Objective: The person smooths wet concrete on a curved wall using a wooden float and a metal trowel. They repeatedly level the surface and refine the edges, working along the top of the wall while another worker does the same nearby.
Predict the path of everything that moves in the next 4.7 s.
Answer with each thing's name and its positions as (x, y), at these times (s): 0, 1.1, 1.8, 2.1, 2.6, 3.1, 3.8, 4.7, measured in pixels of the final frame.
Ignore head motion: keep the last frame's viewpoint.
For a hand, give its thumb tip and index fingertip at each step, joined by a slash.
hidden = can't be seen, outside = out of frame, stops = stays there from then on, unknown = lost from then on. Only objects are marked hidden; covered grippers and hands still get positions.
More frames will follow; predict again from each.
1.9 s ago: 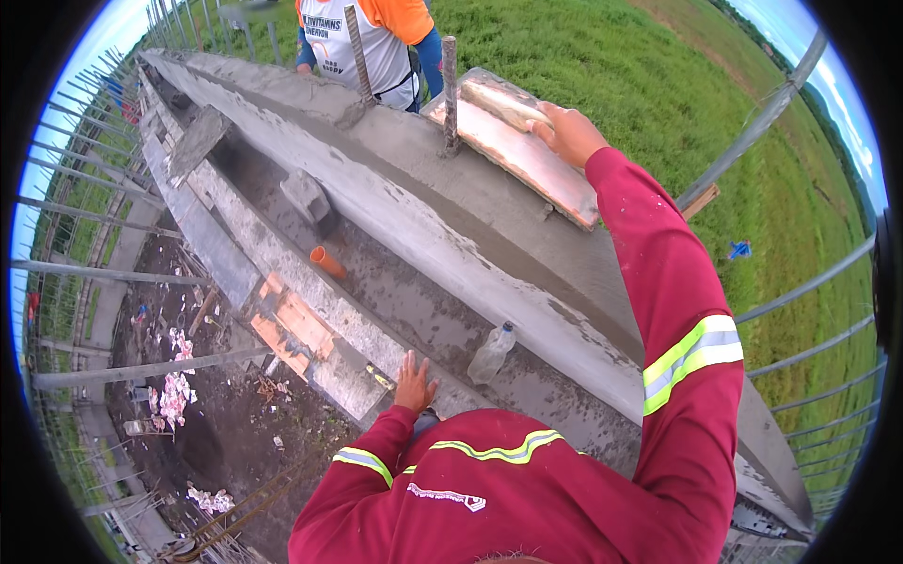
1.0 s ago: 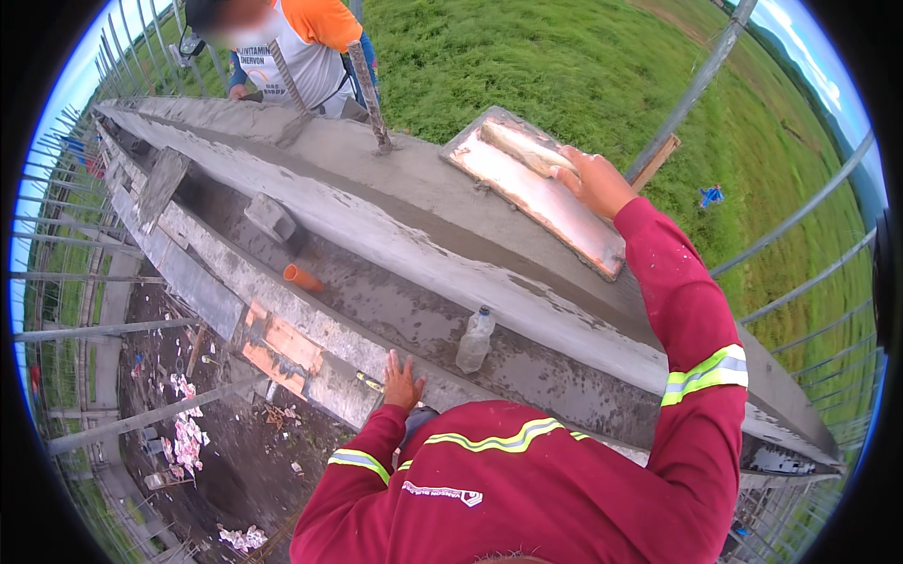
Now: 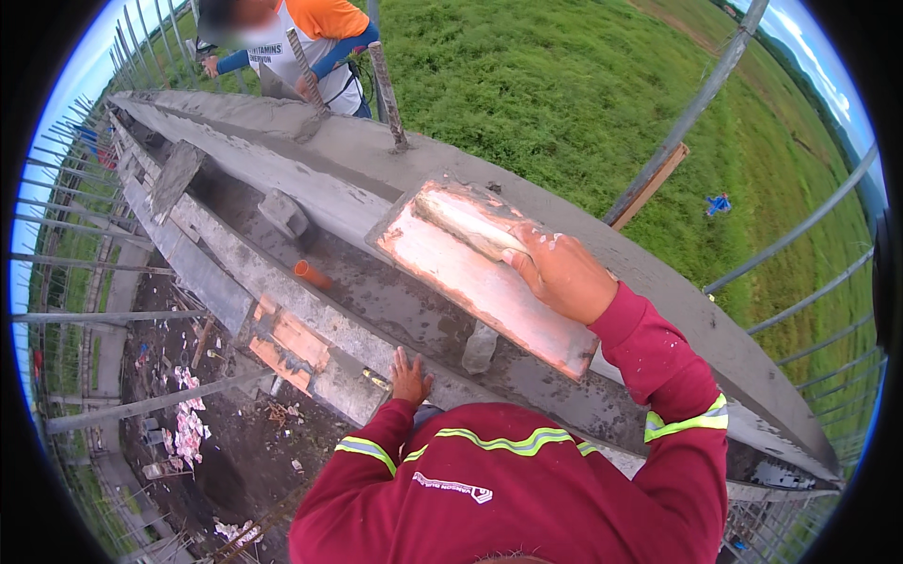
wooden float: (487, 271) (415, 252) (428, 240) (428, 276) (538, 291) (564, 159) (542, 204) (695, 256)
right hand: (516, 259)/(523, 233) (437, 252)/(461, 233) (446, 236)/(469, 220) (452, 286)/(475, 260) (579, 303)/(593, 276) (564, 138)/(566, 157) (498, 188)/(496, 206) (716, 239)/(716, 263)

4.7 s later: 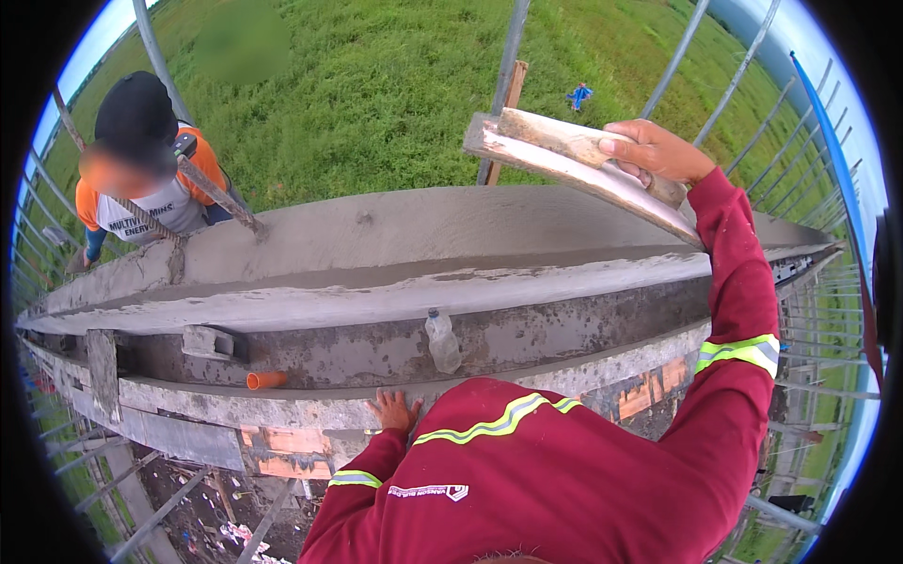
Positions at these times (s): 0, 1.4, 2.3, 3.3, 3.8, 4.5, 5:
wooden float: (586, 166) (507, 111) (735, 131) (676, 187) (696, 163) (717, 179) (737, 229)
left hand: (420, 403)/(398, 394) (409, 411)/(386, 402) (667, 163)/(681, 122) (678, 182)/(669, 185) (698, 155)/(690, 158) (725, 176)/(715, 172) (752, 220)/(745, 208)
right hand: (598, 142)/(609, 160) (509, 86)/(510, 94) (685, 230)/(695, 194) (613, 351)/(638, 368) (608, 354)/(633, 369) stops

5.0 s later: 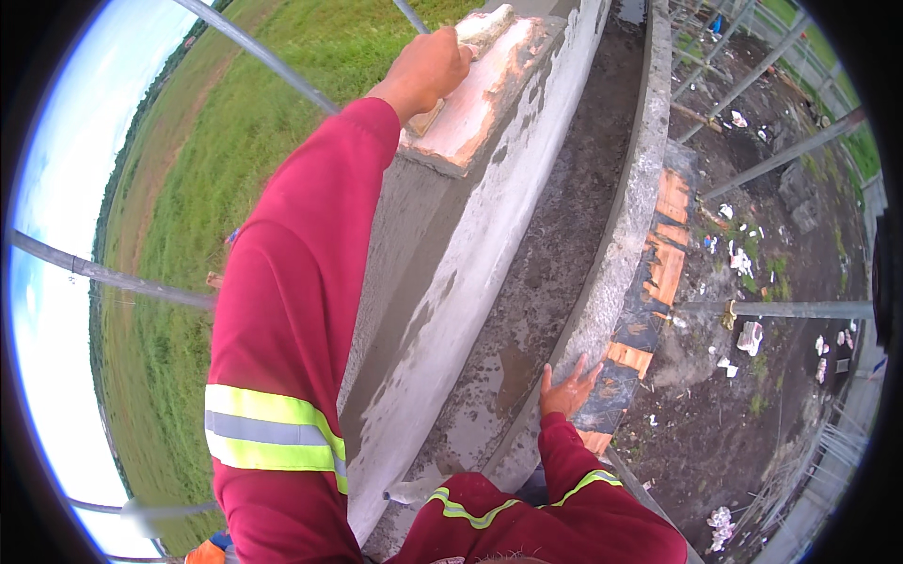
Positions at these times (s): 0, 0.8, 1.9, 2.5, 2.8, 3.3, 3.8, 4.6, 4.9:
wooden float: (477, 87) (454, 83) (491, 113) (443, 471) (412, 497) (409, 523) (351, 540) (329, 535) (318, 543)
left hand: (469, 48)/(446, 48) (436, 49)/(418, 65) (477, 73)/(452, 72) (449, 501)/(431, 464) (433, 525)/(418, 505) (420, 540)/(404, 526) (373, 553)/(357, 546) (359, 544)/(332, 548) (335, 548)/(328, 551)
right hand: (550, 369)/(588, 353) (551, 362)/(588, 348) (548, 362)/(585, 347) (542, 353)/(571, 333) (557, 344)/(599, 328) (503, 456)/(506, 425) (516, 458)/(516, 423) (524, 439)/(523, 400) (512, 451)/(506, 427)

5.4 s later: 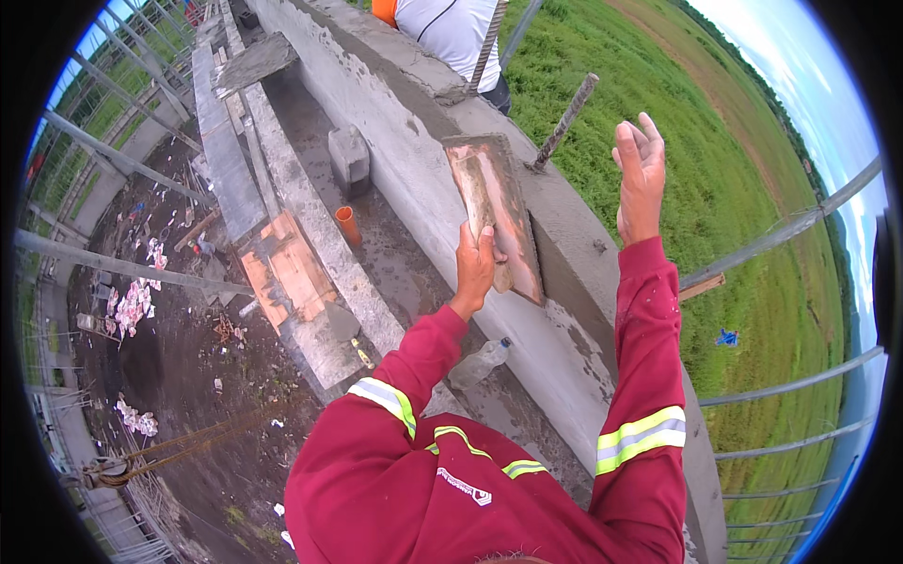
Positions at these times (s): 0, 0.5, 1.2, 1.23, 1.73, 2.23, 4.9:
wooden float: (494, 214) (437, 237) (217, 366) (214, 366) (171, 329) (268, 187) (316, 157)
clear plastic bottle: (478, 364) (478, 364) (478, 364) (478, 364) (478, 364) (478, 364) (353, 190)
left hand: (485, 228)/(486, 229) (423, 239)/(427, 242) (210, 374)/(216, 372) (208, 376)/(213, 375) (162, 337)/(166, 336) (267, 186)/(264, 177) (347, 199)/(358, 187)
right hand: (627, 130)/(636, 119) (594, 68)/(578, 78) (590, 63)/(577, 72) (589, 62)/(576, 72) (581, 59)/(568, 69) (648, 109)/(632, 122) unknown

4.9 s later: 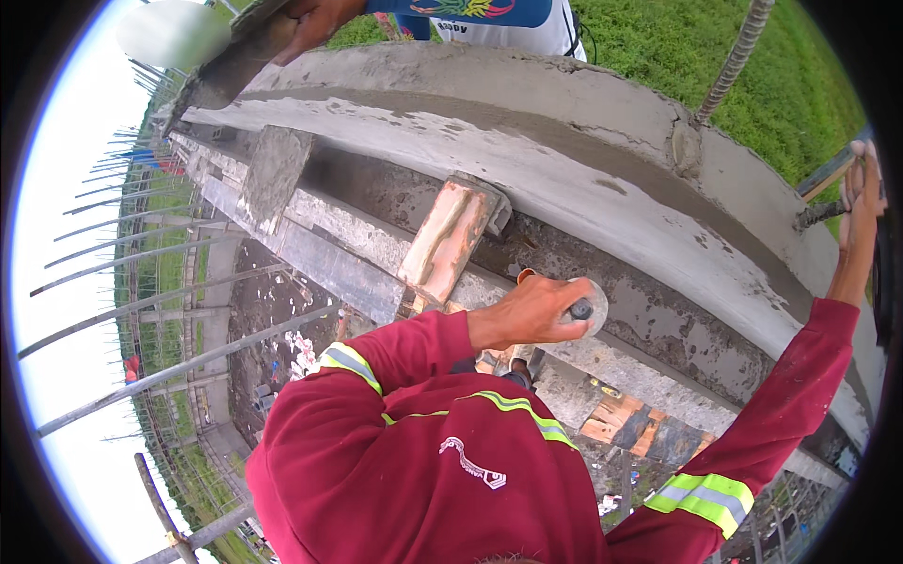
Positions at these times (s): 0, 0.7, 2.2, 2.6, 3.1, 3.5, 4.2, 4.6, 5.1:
metal trowel with yellow handle: hidden hidden hidden (572, 408) (563, 383) (579, 167) (586, 142) (518, 104) (522, 133)
clear plastic bottle: (581, 309) (384, 203) (404, 186) (404, 186) (404, 186) hidden hidden hidden hidden
left hand: (583, 326)/(583, 300) (380, 195)/(370, 191) (581, 407)/(577, 402) (588, 401)/(582, 402) (515, 379)/(534, 362) (484, 206)/(496, 163) (542, 181)/(538, 143) (484, 145)/(471, 125) (468, 188)/(458, 151)

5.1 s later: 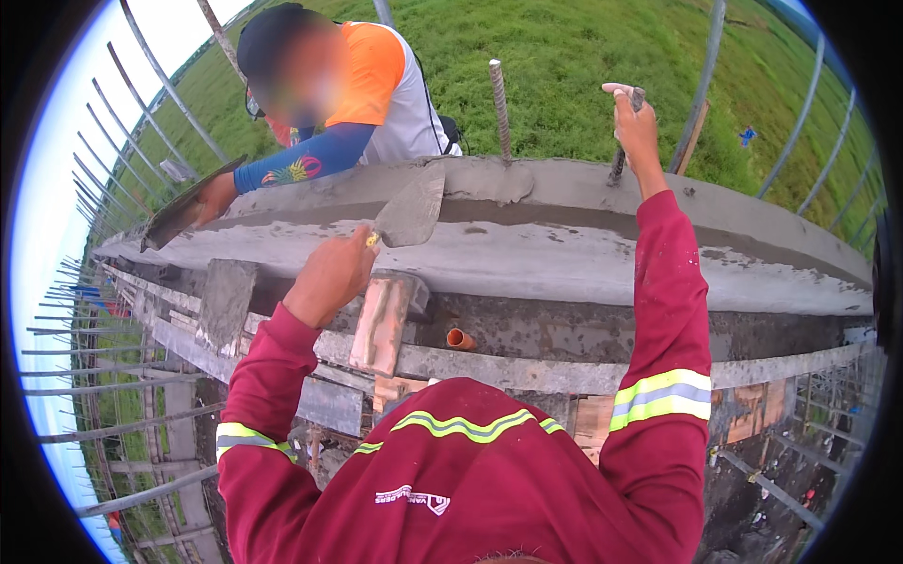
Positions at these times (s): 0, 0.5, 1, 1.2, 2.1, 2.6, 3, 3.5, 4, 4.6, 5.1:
metal trowel with yellow handle: (405, 216) (540, 203) (581, 222) (550, 219) (513, 200) (501, 217) (522, 194) (547, 194) (469, 227) (515, 314) (533, 329)
left hand: (374, 250)/(365, 232) (512, 228)/(500, 215) (548, 248)/(537, 232) (522, 237)/(510, 224) (483, 219)/(468, 214) (475, 239)/(455, 236) (503, 214)/(483, 217) (526, 210)/(510, 217) (439, 256)/(424, 242) (466, 340)/(471, 327) (489, 343)/(494, 335)
right hand: (615, 91)/(601, 88) (607, 91)/(593, 91) (601, 95)/(583, 96) (601, 95)/(583, 97) (601, 96)/(585, 95) (600, 96)/(583, 93) (599, 96)/(582, 93) (599, 95)/(582, 90) (601, 95)/(586, 89) (626, 85)/(620, 96) (643, 97)/(632, 101)

